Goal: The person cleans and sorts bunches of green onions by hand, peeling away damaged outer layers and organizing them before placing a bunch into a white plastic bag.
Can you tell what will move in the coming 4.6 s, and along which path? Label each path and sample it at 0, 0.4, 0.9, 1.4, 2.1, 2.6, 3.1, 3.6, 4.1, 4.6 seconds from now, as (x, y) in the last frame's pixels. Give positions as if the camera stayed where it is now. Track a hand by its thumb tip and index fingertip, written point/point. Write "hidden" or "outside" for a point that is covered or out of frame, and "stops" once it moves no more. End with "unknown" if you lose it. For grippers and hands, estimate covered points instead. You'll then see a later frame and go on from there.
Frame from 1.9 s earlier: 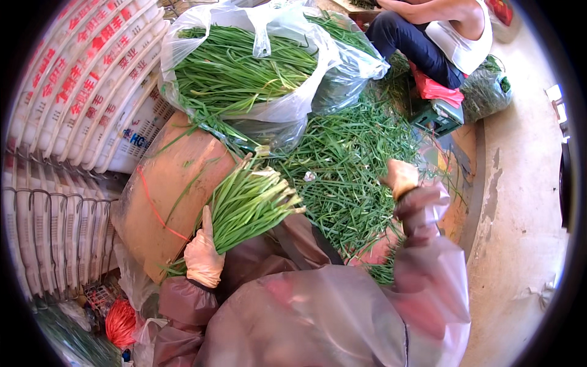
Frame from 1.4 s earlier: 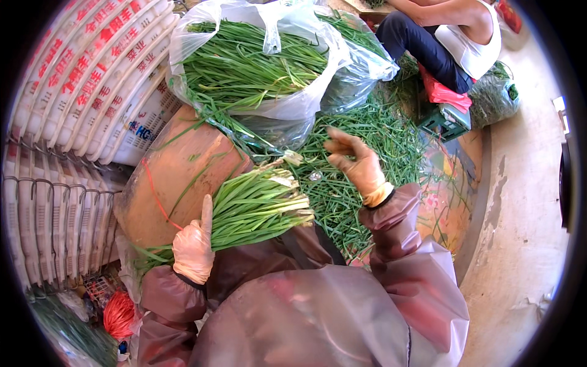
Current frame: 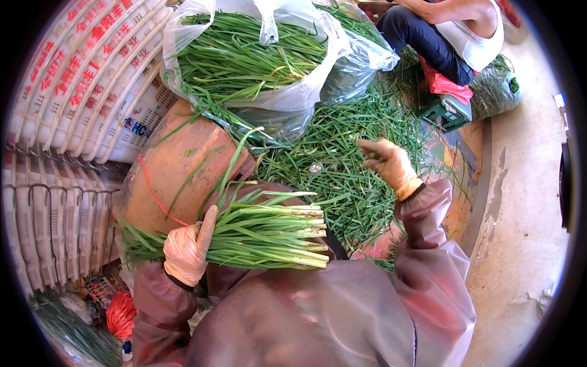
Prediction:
bunch of green onions: (252, 236) (249, 234) (241, 208) (240, 219) (242, 224) (239, 227) (240, 230) (254, 223) (251, 232) (257, 232)
left hand: (199, 234)/(212, 207) (213, 238)/(212, 206) (240, 261)/(238, 250) (249, 279)/(256, 235) (243, 274)/(247, 246) (237, 273)/(238, 244) (242, 273)/(251, 250) (246, 273)/(248, 255) (243, 273)/(259, 250) (243, 275)/(259, 254)
right hand: (366, 167)/(361, 145) (324, 215)/(321, 219) (328, 190)/(328, 141) (316, 173)/(321, 137) (267, 196)/(274, 150) (295, 156)/(300, 154) (245, 199)/(242, 168) (284, 175)/(279, 165) (261, 220)/(237, 186) (283, 178)/(274, 170)

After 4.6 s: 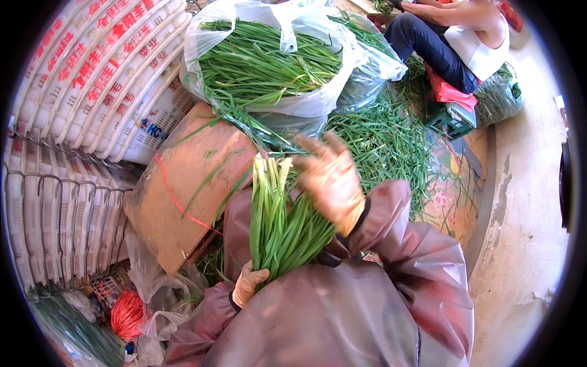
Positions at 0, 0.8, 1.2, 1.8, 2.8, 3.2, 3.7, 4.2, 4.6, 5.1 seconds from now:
bunch of green onions: (280, 229) (283, 226) (286, 230) hidden hidden hidden hidden (272, 220) hidden hidden
right hand: (308, 177)/(301, 170) (339, 135)/(336, 134) (285, 181)/(276, 162) (291, 179)/(280, 174) (298, 147)/(292, 142) (297, 187)/(285, 177) (348, 136)/(340, 132) (344, 225)/(336, 207) (334, 229)/(326, 220) (406, 180)/(414, 176)

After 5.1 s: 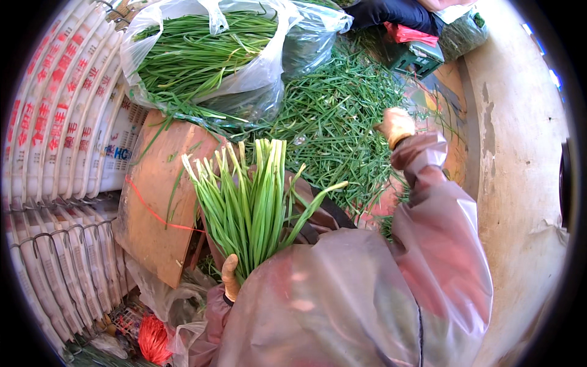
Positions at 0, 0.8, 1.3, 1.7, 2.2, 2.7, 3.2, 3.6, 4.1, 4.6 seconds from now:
bunch of green onions: hidden (250, 208) (247, 210) (244, 210) (241, 211) (246, 213) (241, 213) (243, 206) (236, 212) (228, 213)
right hand: (379, 126)/(387, 121) (330, 134)/(327, 125) (293, 191)/(299, 188) (313, 153)/(311, 158) (298, 206)/(268, 181) (287, 182)/(298, 188) (398, 104)/(404, 101) (273, 199)/(252, 179) (266, 154)/(278, 109) (241, 199)/(245, 182)

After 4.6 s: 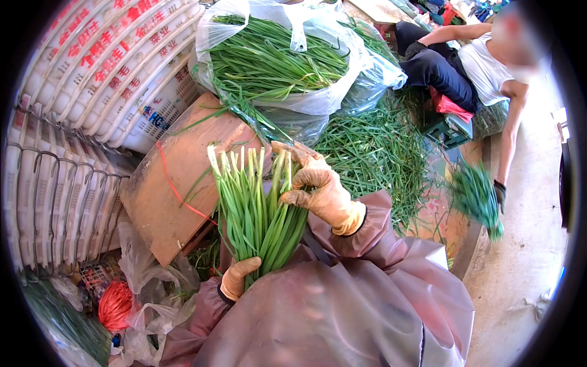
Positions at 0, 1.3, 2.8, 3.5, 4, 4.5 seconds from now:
bunch of green onions: (260, 213) (262, 218) (279, 214) (278, 216) (284, 219) (291, 211)
left hand: (260, 263)/(269, 236) (263, 260)/(264, 243) (273, 261)/(271, 245) (270, 263)/(270, 246) (272, 267)/(273, 254) (276, 259)/(276, 245)
right hand: (284, 203)/(293, 191) (293, 196)/(289, 185) (306, 168)/(301, 160) (375, 155)/(375, 154) (291, 170)/(286, 172) (424, 120)/(419, 127)

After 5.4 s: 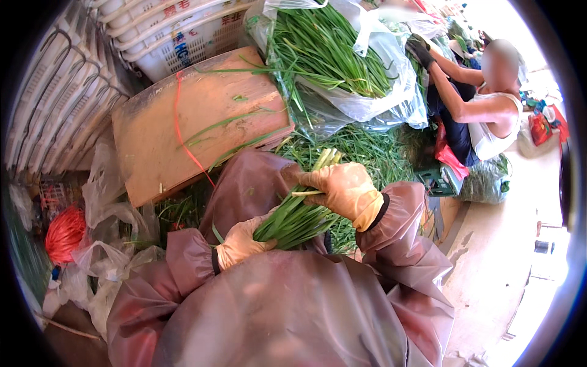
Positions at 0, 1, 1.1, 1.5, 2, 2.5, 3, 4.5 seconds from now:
bunch of green onions: (298, 216) (306, 209) (309, 210) (311, 212) (305, 215) (311, 212) (307, 214) (300, 185)
left hand: (278, 242)/(281, 216) (281, 246)/(283, 219) (281, 246)/(286, 219) (282, 250)/(285, 219) (285, 250)/(288, 218) (279, 250)/(285, 218) (278, 250)/(279, 219) (285, 227)/(271, 156)
right hand: (312, 201)/(302, 179) (354, 151)/(342, 147) (359, 156)/(350, 152) (436, 169)/(435, 171) (331, 184)/(334, 180) (406, 184)/(408, 188) (354, 188)/(348, 196) (349, 151)/(317, 136)

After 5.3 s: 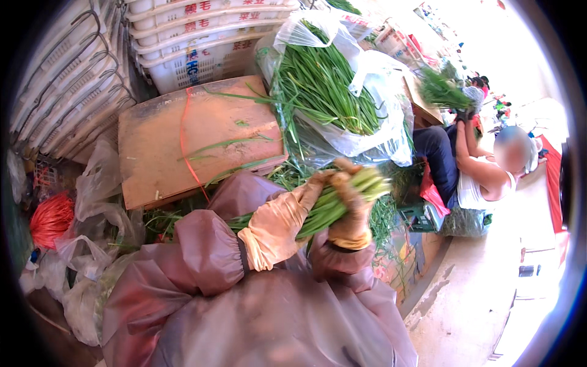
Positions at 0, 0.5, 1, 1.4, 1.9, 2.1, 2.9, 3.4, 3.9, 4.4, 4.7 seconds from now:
bunch of green onions: (323, 209) (426, 217) (378, 200) (257, 155) (237, 123) (199, 102) (189, 136) (203, 121) stops
bunch of green onions: hidden hidden hidden hidden hidden hidden hidden (324, 90) (314, 98) (309, 100) (314, 96)
left hand: (305, 227)/(309, 180) (213, 200)/(219, 181) (334, 241)/(334, 131) (280, 160)/(269, 128) (225, 145)/(210, 117) (198, 171)/(179, 138) (185, 188)/(169, 163) (162, 163)/(162, 164) (304, 113)/(303, 134) (281, 123)/(276, 124) (317, 127)/(319, 131)
right hand: (341, 179)/(354, 161) (503, 254)/(518, 228) (383, 180)/(391, 158) (239, 189)/(255, 85) (231, 142)/(234, 109) (219, 107)/(209, 79) (183, 132)/(181, 132) (249, 112)/(252, 72) (322, 142)/(350, 121) (326, 148)/(356, 127) (341, 139)/(354, 129)

